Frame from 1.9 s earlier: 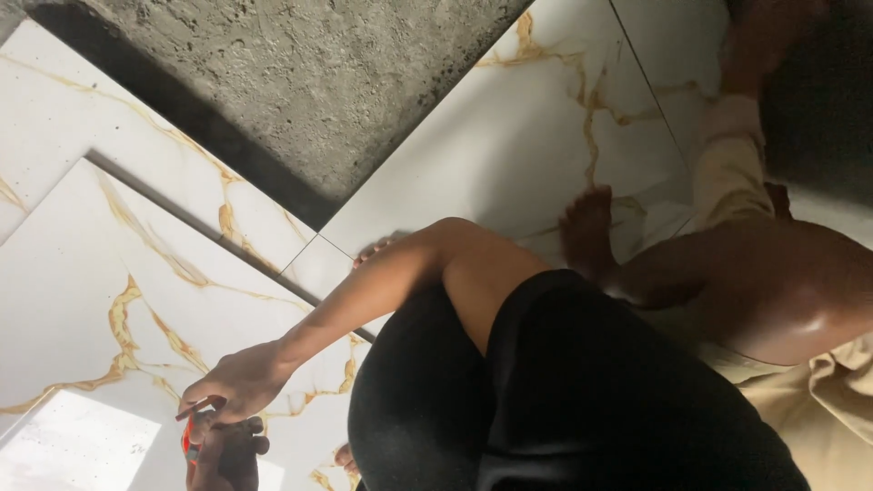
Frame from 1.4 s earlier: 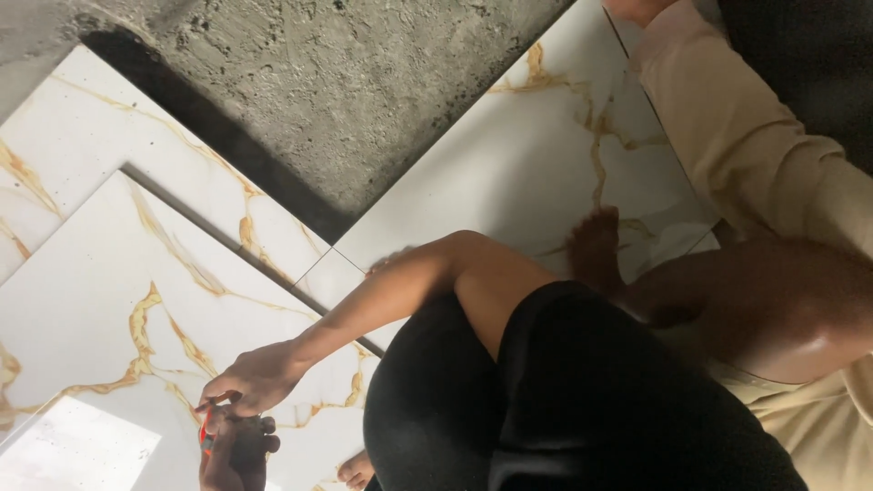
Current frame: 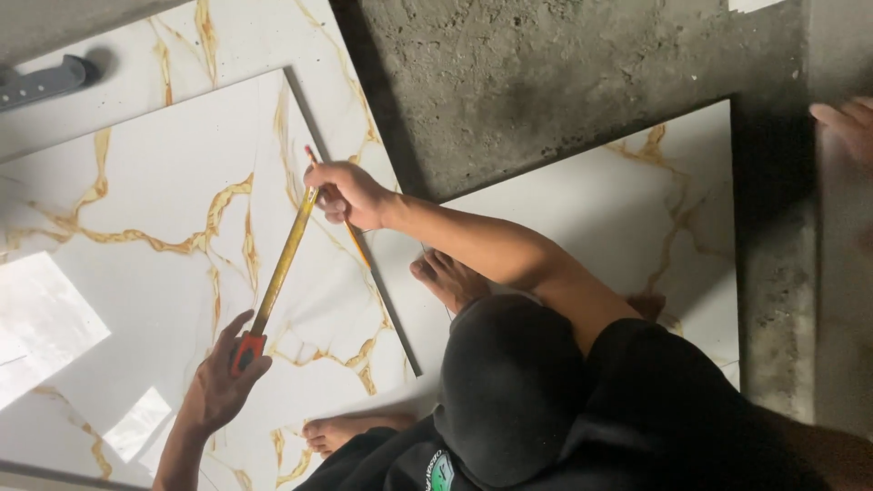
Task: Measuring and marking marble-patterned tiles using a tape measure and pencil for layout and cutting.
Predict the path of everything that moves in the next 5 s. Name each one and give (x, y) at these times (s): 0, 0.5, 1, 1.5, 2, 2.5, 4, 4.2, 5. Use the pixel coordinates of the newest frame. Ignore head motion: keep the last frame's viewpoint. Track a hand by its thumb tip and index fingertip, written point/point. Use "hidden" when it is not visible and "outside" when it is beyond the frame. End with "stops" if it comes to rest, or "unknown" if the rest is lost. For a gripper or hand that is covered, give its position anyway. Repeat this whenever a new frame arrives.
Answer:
orange tape measure with yellow blade: (270, 297) (290, 267) (308, 244) (278, 241) (391, 215) (447, 230) (432, 216) stops
orange pencil: (341, 214) (362, 160) (455, 126) (458, 43) (445, 231) (472, 183) (453, 145) stops
left hand: (266, 358)/(259, 325) (236, 388)/(242, 393) (250, 381)/(257, 384) (289, 337)/(302, 334) (420, 307)/(426, 306) (466, 276)/(477, 283) (447, 292)/(459, 306) stops
right hand: (305, 186)/(324, 186) (345, 118)/(355, 120) (459, 46)/(461, 67) (413, 94)/(429, 76) (406, 283)/(413, 268) (426, 197)/(439, 191) (407, 153)/(418, 152) stops

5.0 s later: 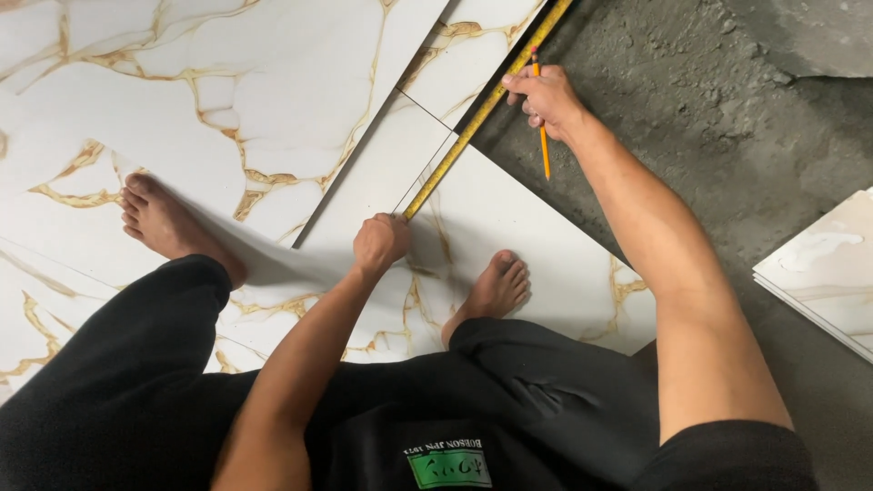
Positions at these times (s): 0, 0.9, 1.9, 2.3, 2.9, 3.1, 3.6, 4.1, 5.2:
orange tape measure with yellow blade: (460, 145) (460, 145) (453, 151) (456, 150) (472, 128) (455, 140) (455, 141) (460, 138) (485, 119)
orange pencil: (542, 119) (539, 117) (539, 113) (542, 111) (556, 107) (571, 100) (604, 98) (600, 62) (568, 92)
left hand: (399, 216)/(387, 229) (397, 220)/(387, 233) (398, 219)/(393, 233) (400, 218)/(392, 232) (398, 226)/(401, 241) (394, 230)/(392, 242) (397, 213)/(393, 229) (401, 216)/(395, 225) (404, 220)/(405, 236)
right hand: (506, 78)/(510, 88) (503, 79)/(506, 87) (502, 78)/(508, 85) (503, 76)/(511, 87) (514, 59)/(530, 74) (531, 56)/(535, 66) (561, 60)/(566, 63) (563, 60)/(573, 67) (544, 34)/(543, 52)

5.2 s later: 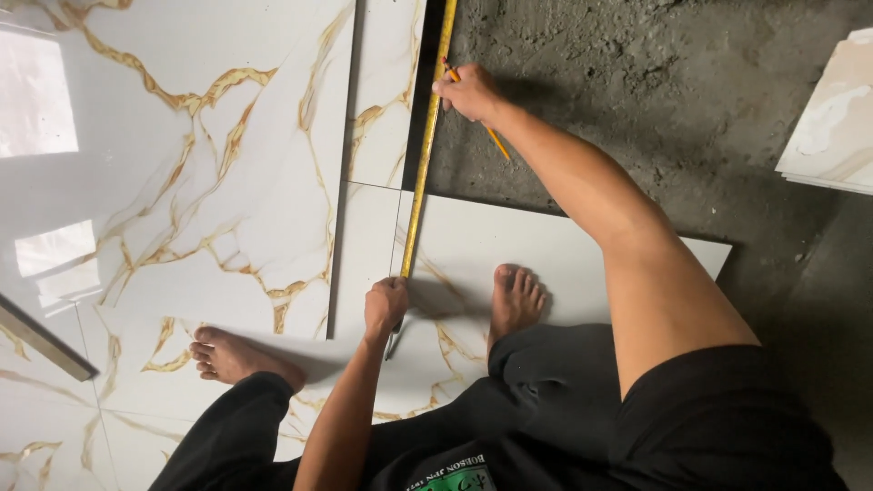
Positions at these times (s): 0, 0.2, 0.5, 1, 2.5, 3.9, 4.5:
orange tape measure with yellow blade: (423, 170) (430, 172) (415, 169) (42, 229) (26, 219) (295, 207) (449, 152)
orange pencil: (480, 116) (492, 112) (477, 119) (310, 148) (23, 99) (457, 77) (489, 75)
left hand: (397, 280)/(407, 293) (400, 278)/(407, 290) (391, 275)/(390, 280) (29, 272)/(52, 264) (63, 281)/(72, 276) (199, 325)/(218, 333) (429, 265)/(439, 272)
right hand: (435, 86)/(441, 99) (442, 86)/(452, 101) (428, 92)/(439, 98) (292, 160)/(321, 161) outside (417, 35)/(437, 8) (452, 33)/(466, 38)

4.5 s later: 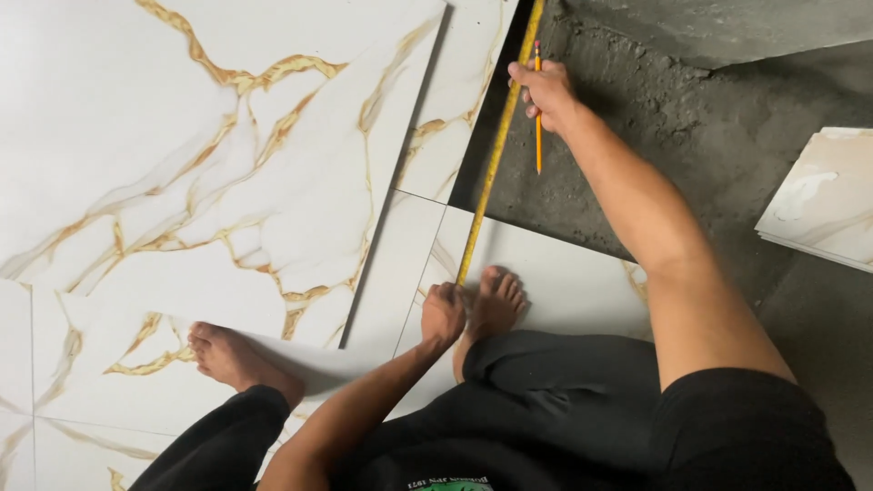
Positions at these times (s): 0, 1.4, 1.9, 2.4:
orange tape measure with yellow blade: (490, 177) (462, 192) (462, 189) (463, 184)
left hand: (455, 285)/(460, 292) (438, 264)/(441, 281) (436, 257)/(437, 276) (435, 255)/(433, 284)

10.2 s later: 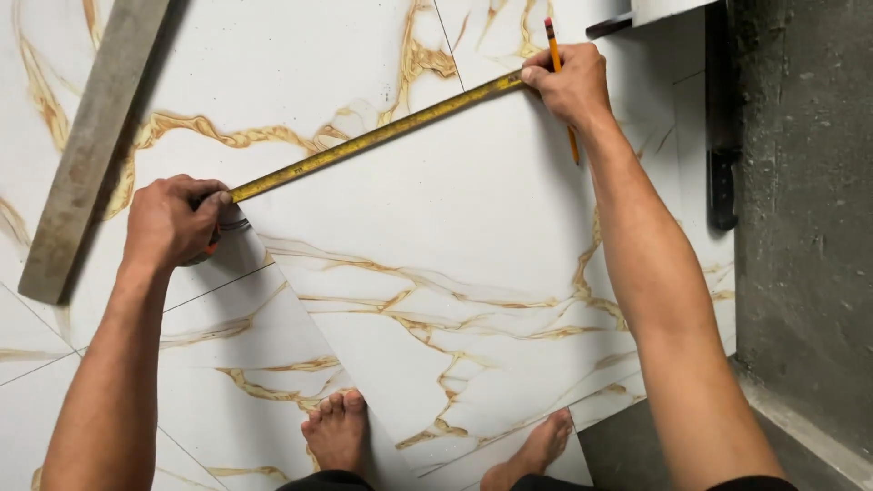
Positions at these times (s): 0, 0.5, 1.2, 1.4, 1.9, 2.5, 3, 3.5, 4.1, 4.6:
orange tape measure with yellow blade: (366, 140) (368, 139) (364, 142) (364, 142) (364, 141) (360, 135) (360, 143) (364, 139) (330, 137) (307, 130)
orange pencil: (562, 90) (563, 85) (546, 59) (547, 53) (543, 51) (539, 48) (552, 53) (547, 55) (595, 281) (624, 413)
left hand: (222, 195)/(229, 197) (222, 199)/(228, 198) (220, 198)/(227, 200) (223, 198)/(229, 200) (223, 198)/(229, 202) (220, 194)/(227, 199) (223, 198)/(229, 201) (224, 195)/(229, 199) (228, 191)/(235, 191) (217, 195)/(219, 222)
right hand: (527, 73)/(526, 72) (529, 73)/(525, 71) (533, 71)/(522, 71) (542, 72)/(525, 73) (541, 72)/(524, 74) (540, 70)/(525, 71) (550, 69)/(529, 69) (544, 72)/(528, 73) (573, 69)/(562, 64) (554, 388)/(546, 382)

